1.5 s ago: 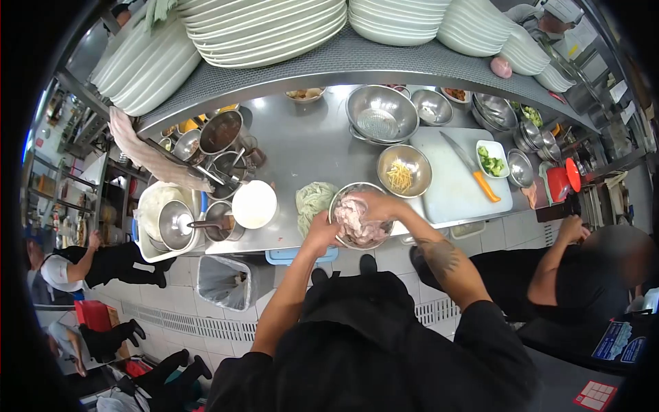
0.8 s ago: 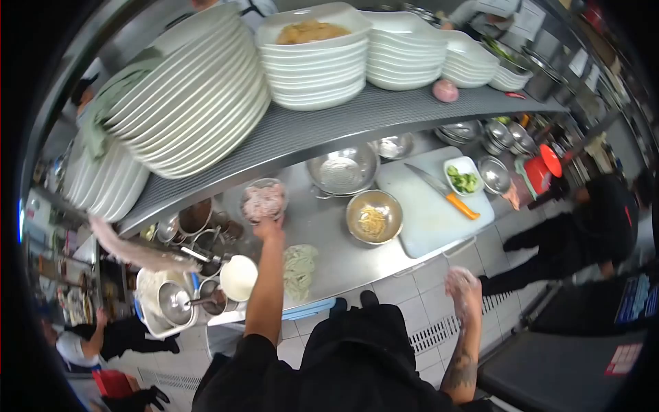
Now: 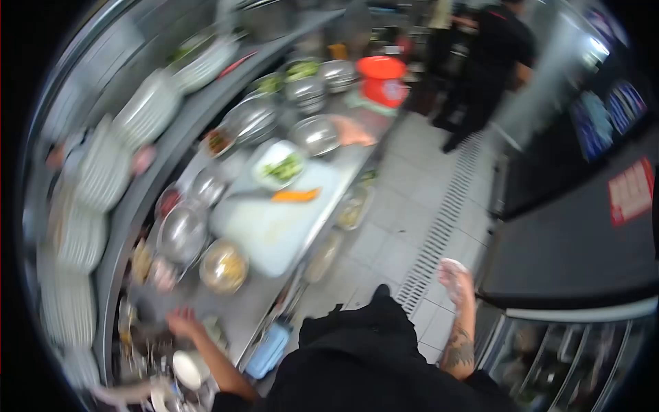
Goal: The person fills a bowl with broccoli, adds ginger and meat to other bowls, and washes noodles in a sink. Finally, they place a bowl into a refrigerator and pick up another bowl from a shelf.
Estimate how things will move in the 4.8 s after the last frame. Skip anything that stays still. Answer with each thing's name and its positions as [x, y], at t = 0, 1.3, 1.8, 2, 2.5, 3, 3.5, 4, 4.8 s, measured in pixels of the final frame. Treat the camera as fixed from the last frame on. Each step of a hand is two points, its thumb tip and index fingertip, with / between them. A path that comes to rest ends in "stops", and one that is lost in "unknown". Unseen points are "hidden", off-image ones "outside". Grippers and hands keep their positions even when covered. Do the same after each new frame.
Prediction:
left hand: [169, 308]/[172, 306] [454, 70]/[450, 62] [443, 56]/[440, 51] [439, 53]/[435, 49] [438, 46]/[435, 44] [443, 52]/[441, 52] [449, 50]/[445, 51] [448, 39]/[444, 39] [428, 13]/[427, 14]
right hand: [449, 261]/[444, 259] [497, 70]/[493, 71] [459, 38]/[456, 38] [447, 31]/[445, 31] [442, 23]/[440, 24] [449, 24]/[447, 24] [471, 23]/[470, 23] [483, 19]/[482, 19] outside

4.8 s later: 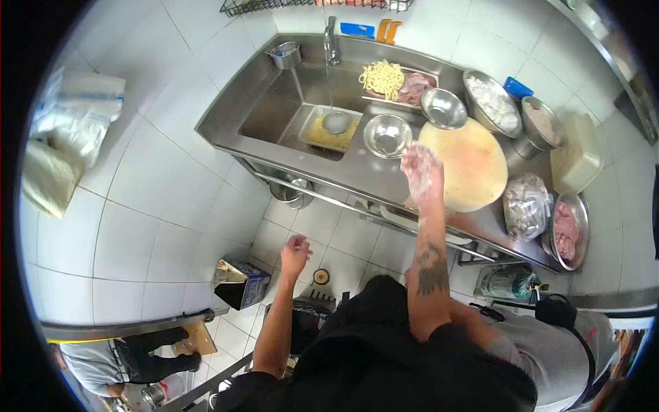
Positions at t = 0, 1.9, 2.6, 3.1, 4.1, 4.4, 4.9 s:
small steel bowl: [336, 123] [336, 123] [336, 123] [336, 123] [329, 111] [325, 95] [327, 94]
left hand: [305, 240]/[305, 236] [325, 60]/[328, 62] [320, 55]/[328, 58] [319, 67]/[329, 65] [312, 120]/[313, 124] [326, 72]/[330, 76] [332, 71]/[330, 70]
right hand: [415, 149]/[410, 146] [327, 74]/[330, 76] [318, 59]/[315, 63] [329, 63]/[329, 65] [330, 100]/[327, 98] [321, 82]/[313, 80] [327, 79]/[327, 77]

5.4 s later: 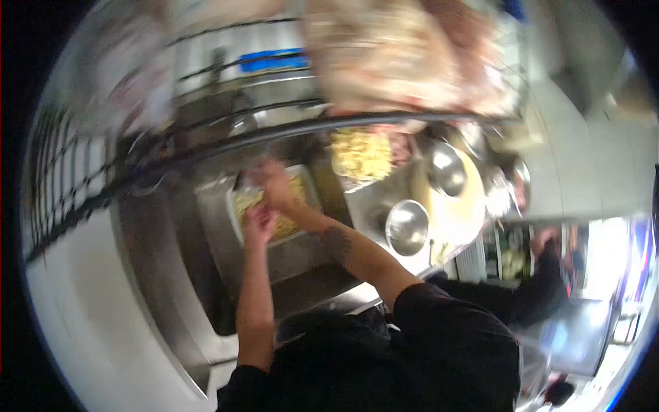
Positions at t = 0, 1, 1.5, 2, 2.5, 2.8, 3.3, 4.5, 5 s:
small steel bowl: [252, 183] [409, 227] stops
white plastic colander basket: [273, 206] [273, 206] [273, 206] [273, 206] [273, 206] [273, 206] [272, 202] [282, 266] [477, 240]
bunch of yellow noodles: [274, 208] [270, 207] [271, 200] [270, 201] [272, 203] [268, 211] [268, 211] [301, 271] [485, 242]
left hand: [251, 199]/[262, 198] [272, 233]/[263, 215] [266, 201]/[259, 189] [270, 190]/[253, 191] [269, 191]/[267, 184] [265, 186]/[266, 187] [240, 218]/[230, 211] [260, 341]/[242, 323] [468, 293]/[465, 282]
right hand: [259, 182]/[252, 168] [290, 231]/[287, 211] [274, 202]/[274, 186] [274, 193]/[279, 182] [279, 191]/[276, 181] [263, 180]/[260, 181] [264, 184]/[263, 183] [332, 288]/[322, 273] [507, 262]/[506, 254]

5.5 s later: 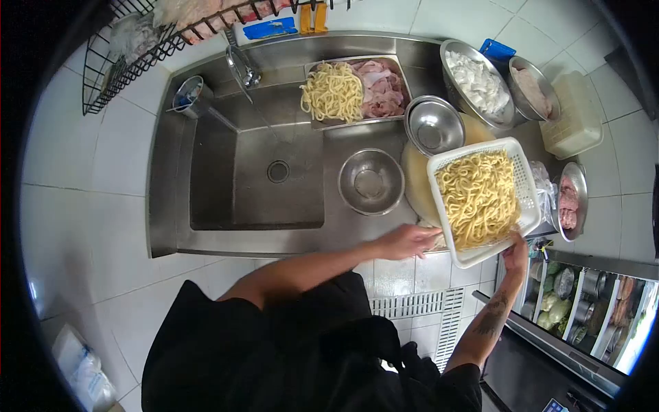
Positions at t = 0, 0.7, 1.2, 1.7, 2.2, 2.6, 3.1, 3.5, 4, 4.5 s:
glass refrigerator door: [566, 350] [566, 350] [566, 350] [590, 353] [603, 354] [577, 359] hidden hidden hidden hidden
left hand: [430, 238]/[436, 223] [249, 85]/[263, 85] [256, 88]/[254, 80] unknown
right hand: [512, 236]/[509, 228] [246, 80]/[244, 81] [386, 216]/[390, 204] unknown

